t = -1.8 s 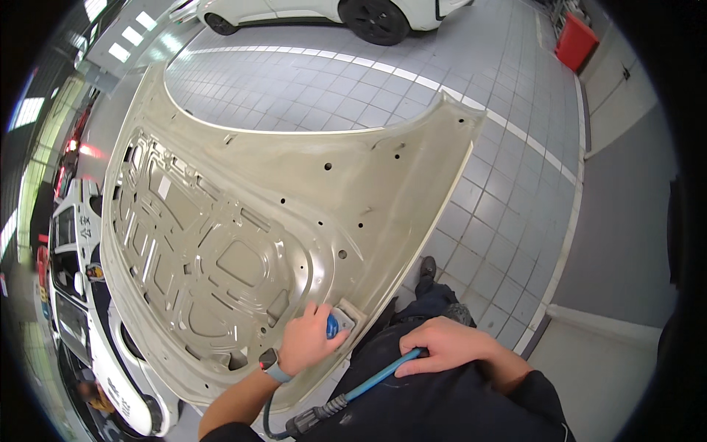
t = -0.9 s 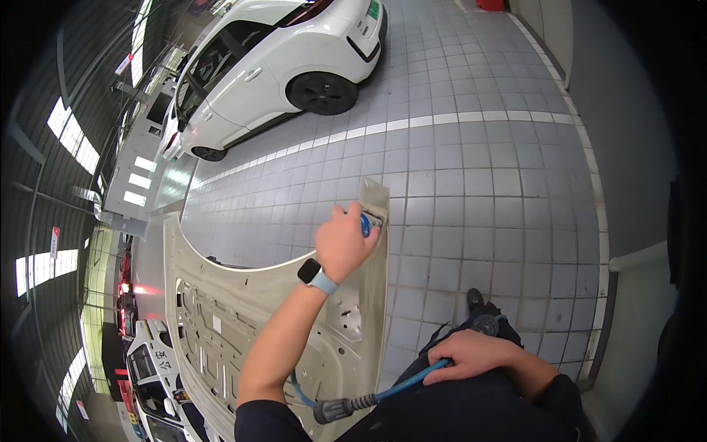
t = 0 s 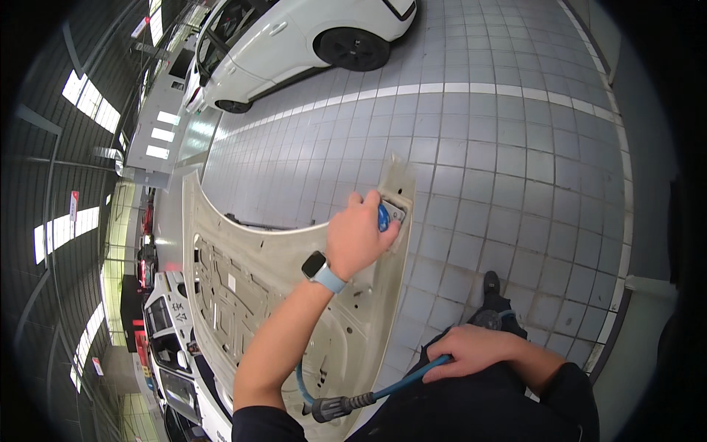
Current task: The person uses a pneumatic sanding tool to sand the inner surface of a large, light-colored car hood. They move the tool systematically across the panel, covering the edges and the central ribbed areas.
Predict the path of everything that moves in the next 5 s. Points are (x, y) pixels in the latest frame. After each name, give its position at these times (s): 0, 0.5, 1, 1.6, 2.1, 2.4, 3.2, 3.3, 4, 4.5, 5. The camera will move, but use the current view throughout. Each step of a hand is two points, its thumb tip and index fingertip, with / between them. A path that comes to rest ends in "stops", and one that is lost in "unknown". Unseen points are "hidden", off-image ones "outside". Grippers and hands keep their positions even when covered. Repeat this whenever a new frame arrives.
blue pneumatic sander: (388, 215) (378, 319) (357, 397) (370, 348) (348, 402) (343, 415) (328, 428) (325, 430) (315, 427) (314, 422) (322, 424)
blue air hose with black coupling: (379, 394) outside outside outside outside outside outside outside outside outside outside
left hand: (394, 224)/(375, 206) (383, 327)/(368, 313) (363, 400)/(350, 390) (377, 353)/(357, 344) (356, 404)/(340, 398) (349, 417)/(335, 414) (334, 431)/(322, 427) (331, 433)/(320, 429) (318, 432)/(311, 425) (321, 431)/(318, 426) (326, 429)/(318, 420)
right hand: (425, 383)/(443, 367) (384, 426)/(396, 408) outside/(370, 429) (402, 439)/(402, 425) outside outside outside outside outside outside outside

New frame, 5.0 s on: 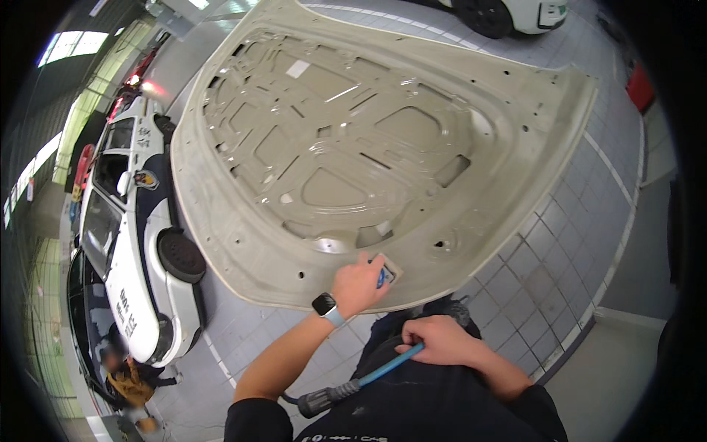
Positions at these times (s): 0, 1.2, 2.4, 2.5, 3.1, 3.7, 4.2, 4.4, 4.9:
blue pneumatic sander: (382, 274) (438, 250) (470, 234) (468, 238) (460, 238) (459, 230) (502, 174) (525, 133) (506, 162)
blue air hose with black coupling: (368, 379) (358, 327) (367, 322) (367, 322) (445, 330) (489, 331) (493, 300) (507, 278) (499, 293)
left hand: (386, 285)/(379, 263) (429, 258)/(438, 240) (462, 248)/(467, 230) (461, 250)/(466, 231) (462, 247)/(454, 226) (460, 239)/(453, 218) (506, 179)/(497, 160) (529, 139)/(520, 120) (512, 168)/(502, 149)
right hand: (398, 354)/(413, 343) (404, 328)/(416, 325) (411, 317)/(423, 316) (412, 317)/(424, 316) (478, 307)/(486, 301) (512, 303)/(515, 297) (518, 284)/(522, 280) (531, 276)/(534, 277) (522, 280)/(524, 275)

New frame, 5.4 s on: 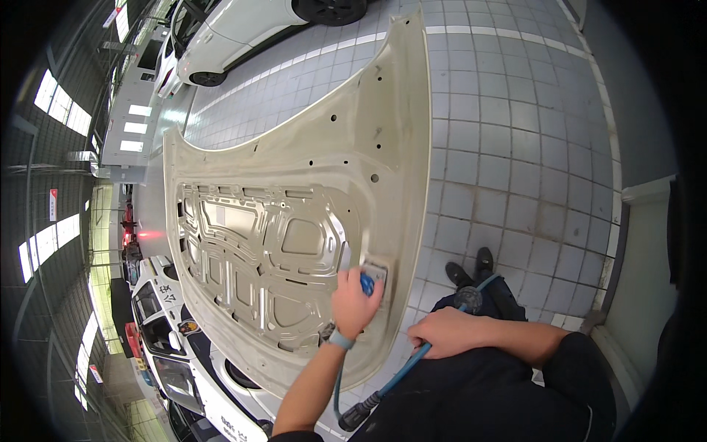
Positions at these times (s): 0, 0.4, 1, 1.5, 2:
blue pneumatic sander: (370, 281) (382, 187) (375, 333) (386, 303) (406, 202)
blue air hose with black coupling: (387, 388) (398, 369) (385, 413) (361, 406) (374, 354)
left hand: (380, 283)/(362, 272) (392, 189)/(370, 178) (384, 341)/(374, 326) (392, 305)/(385, 292) (410, 193)/(398, 189)
right hand: (417, 358)/(422, 345) (436, 350)/(448, 342) (415, 385)/(419, 373) (389, 397)/(404, 376) (401, 340)/(422, 324)

